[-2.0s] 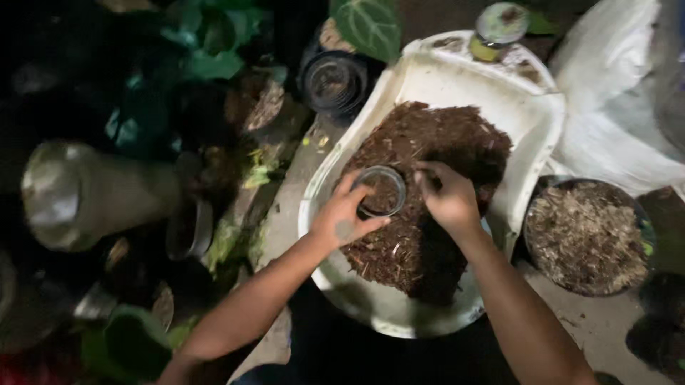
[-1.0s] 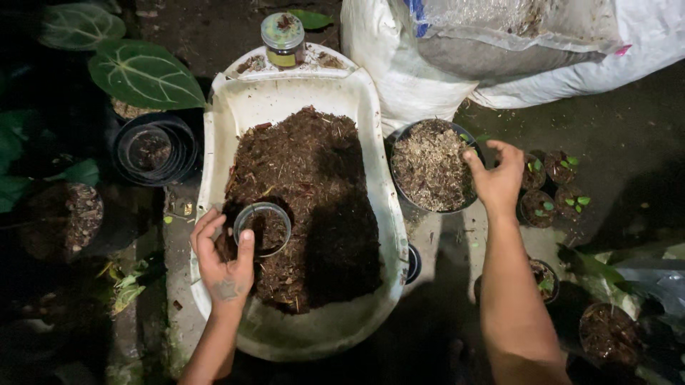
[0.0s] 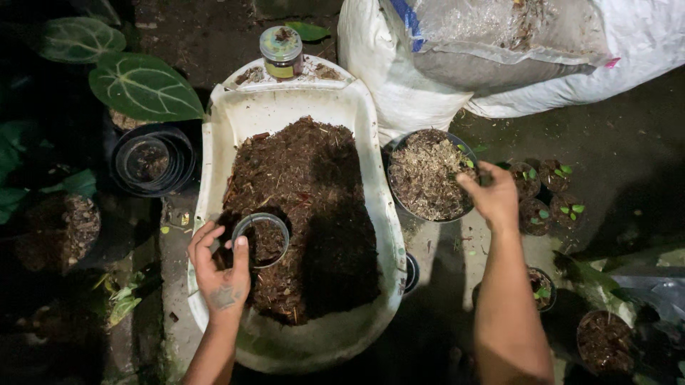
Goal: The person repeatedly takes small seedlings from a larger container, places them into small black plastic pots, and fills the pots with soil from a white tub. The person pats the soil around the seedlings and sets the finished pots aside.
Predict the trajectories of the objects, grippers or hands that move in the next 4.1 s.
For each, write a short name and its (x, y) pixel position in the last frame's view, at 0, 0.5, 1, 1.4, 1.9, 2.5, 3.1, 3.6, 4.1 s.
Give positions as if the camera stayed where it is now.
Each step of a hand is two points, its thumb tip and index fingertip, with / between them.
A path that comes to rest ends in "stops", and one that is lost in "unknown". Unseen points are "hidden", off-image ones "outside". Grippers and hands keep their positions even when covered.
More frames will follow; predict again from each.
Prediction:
small green seedling: (467, 160) (461, 156) (482, 155) (293, 212) (243, 259) (247, 258) (245, 267) (240, 259) (243, 255)
left hand: (241, 240)/(222, 229) (236, 241)/(217, 232) (226, 237)/(208, 228) (216, 243)/(208, 230) (262, 257)/(252, 242) (265, 253)/(265, 246) (266, 253)/(264, 250) (255, 252)/(254, 244) (257, 250)/(256, 240)
right hand: (459, 176)/(479, 163) (451, 169)/(458, 161) (464, 153)/(462, 152) (311, 207)/(310, 203) (270, 248)/(269, 239) (265, 261)/(250, 228) (261, 267)/(233, 213) (289, 245)/(285, 219) (344, 291)/(322, 268)

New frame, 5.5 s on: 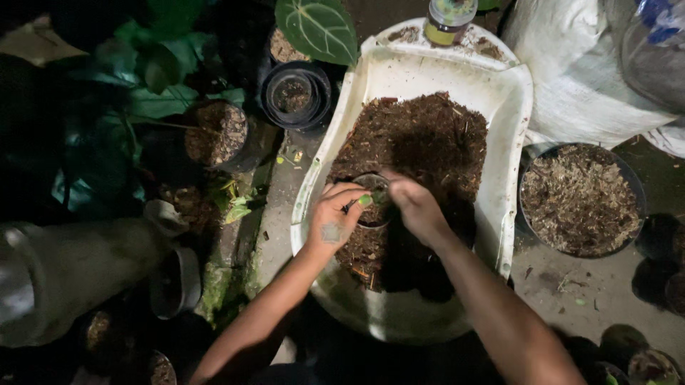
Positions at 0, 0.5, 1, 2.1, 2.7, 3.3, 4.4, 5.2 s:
right hand: (397, 184)/(389, 169) (417, 245)/(432, 202) (403, 254)/(392, 214) (375, 238)/(373, 223) (419, 240)/(434, 207) (409, 266)/(402, 244) (404, 223)/(407, 199) (370, 184)/(352, 165)

